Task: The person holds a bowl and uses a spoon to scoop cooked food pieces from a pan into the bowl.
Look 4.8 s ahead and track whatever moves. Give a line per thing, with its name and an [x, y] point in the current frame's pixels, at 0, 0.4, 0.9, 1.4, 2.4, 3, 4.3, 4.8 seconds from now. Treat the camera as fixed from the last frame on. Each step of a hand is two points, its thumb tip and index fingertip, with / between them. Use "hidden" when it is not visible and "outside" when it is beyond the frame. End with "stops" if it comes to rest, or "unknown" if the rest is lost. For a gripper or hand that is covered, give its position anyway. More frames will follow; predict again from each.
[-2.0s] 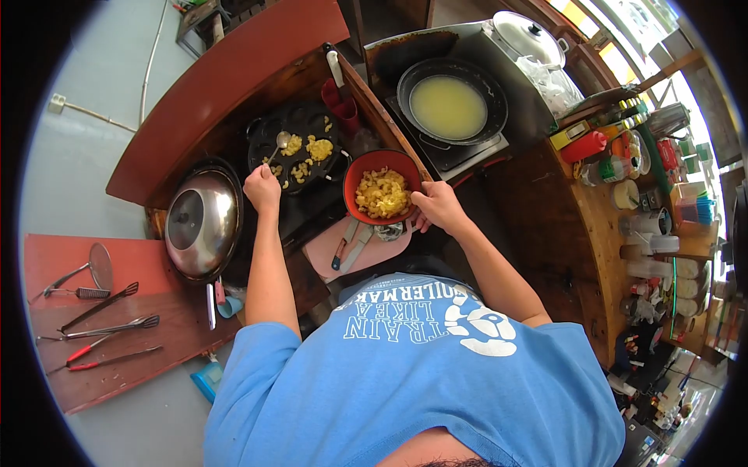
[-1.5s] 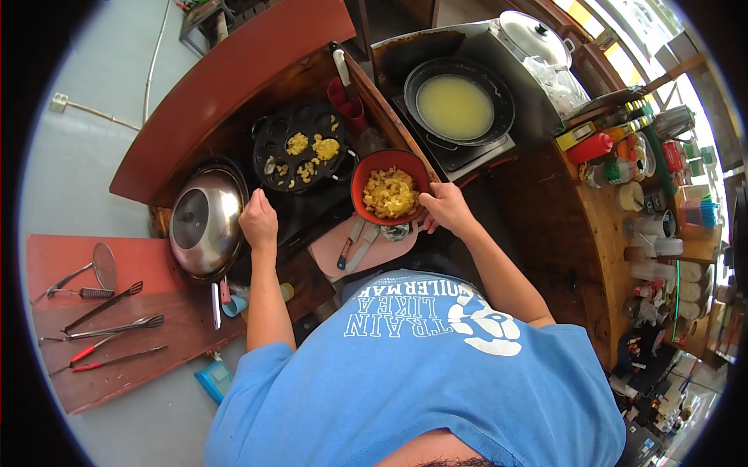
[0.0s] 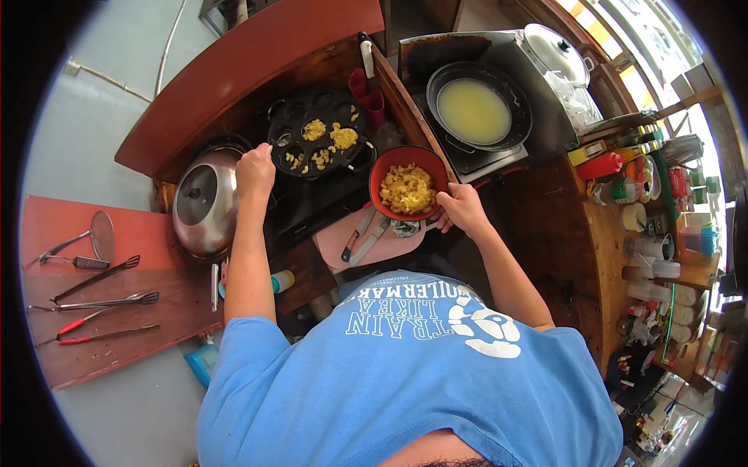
long metal spoon: [278, 142] [282, 154] [279, 162] [284, 167] [292, 166] [289, 160] [340, 111] [341, 117]
left hand: [269, 142]/[267, 150] [274, 156]/[271, 162] [270, 165]/[270, 173] [268, 175]/[273, 186] [279, 175]/[281, 178] [279, 150]/[274, 158] [326, 118]/[326, 112] [323, 117]/[324, 112]

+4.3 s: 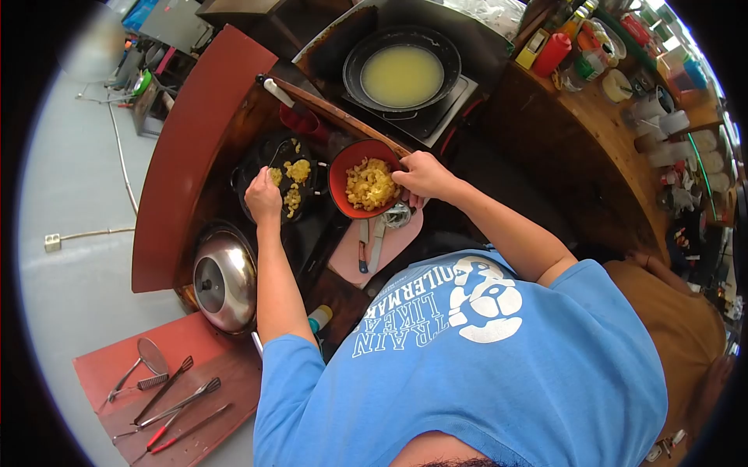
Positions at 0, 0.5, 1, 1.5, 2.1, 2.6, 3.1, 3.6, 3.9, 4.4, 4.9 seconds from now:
long metal spoon: [276, 154] [278, 159] [282, 159] [266, 194] [272, 212] [275, 216] [273, 213] [265, 231] [260, 232] [264, 222] [266, 220]
left hand: [268, 167]/[266, 162] [263, 169]/[262, 163] [268, 176]/[273, 165] [262, 205]/[261, 196] [265, 232]/[264, 226] [267, 238]/[263, 232] [268, 230]/[265, 224] [262, 251]/[260, 247] [256, 253]/[254, 247] [258, 245]/[257, 238] [257, 243]/[258, 235]

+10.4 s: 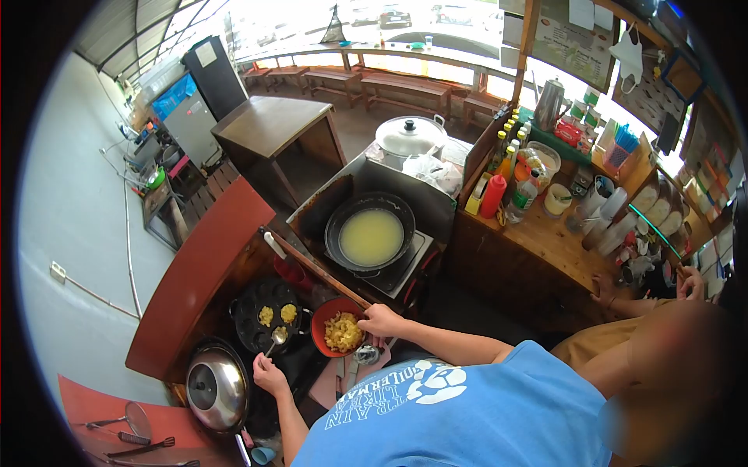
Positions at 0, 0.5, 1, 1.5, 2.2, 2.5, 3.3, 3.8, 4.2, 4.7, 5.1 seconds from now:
long metal spoon: [273, 344] [259, 350] [270, 340] [277, 326] [278, 329] [274, 336] [304, 335] [270, 345] stops
left hand: [261, 353]/[261, 351] [251, 356]/[250, 353] [260, 346]/[259, 343] [272, 333]/[272, 330] [268, 335]/[268, 333] [259, 341]/[263, 339] [292, 352]/[292, 348] [257, 353]/[259, 351] [258, 350]/[259, 347] [268, 351]/[268, 347] [270, 351]/[270, 348]

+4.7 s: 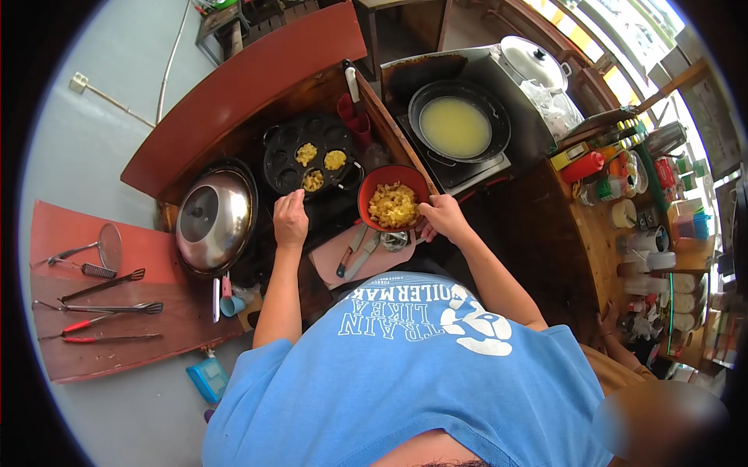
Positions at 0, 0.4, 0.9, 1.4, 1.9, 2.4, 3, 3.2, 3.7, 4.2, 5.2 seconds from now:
left hand: [299, 194]/[301, 189] [302, 195]/[304, 191] [275, 185]/[279, 190] [281, 196]/[284, 196] [302, 204]/[302, 197] [299, 205]/[299, 198] [300, 199]/[299, 192] [297, 198]/[295, 192] [290, 201]/[290, 197] [295, 199]/[298, 196] [308, 192]/[307, 191]

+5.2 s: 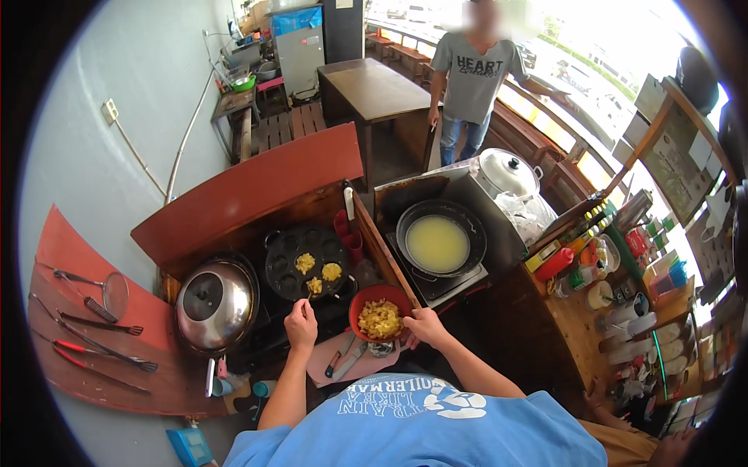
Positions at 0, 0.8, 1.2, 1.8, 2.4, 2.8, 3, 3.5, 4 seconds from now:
red bowl of food: [381, 314] [381, 313] [380, 313] [381, 313] [380, 311] [380, 312] [380, 312] [379, 312] [360, 312]
left hand: [308, 299]/[306, 298] [302, 302]/[302, 299] [301, 301]/[302, 298] [298, 301]/[300, 300] [300, 302]/[301, 299] [303, 302]/[303, 300] [303, 303]/[303, 299] [297, 304]/[299, 302] [291, 306]/[295, 305]
right hand: [405, 317]/[405, 324] [405, 318]/[406, 324] [405, 318]/[405, 324] [404, 316]/[406, 323] [406, 317]/[403, 321] [404, 316]/[403, 322] [405, 316]/[402, 322] [403, 316]/[402, 323] [385, 316]/[383, 321]

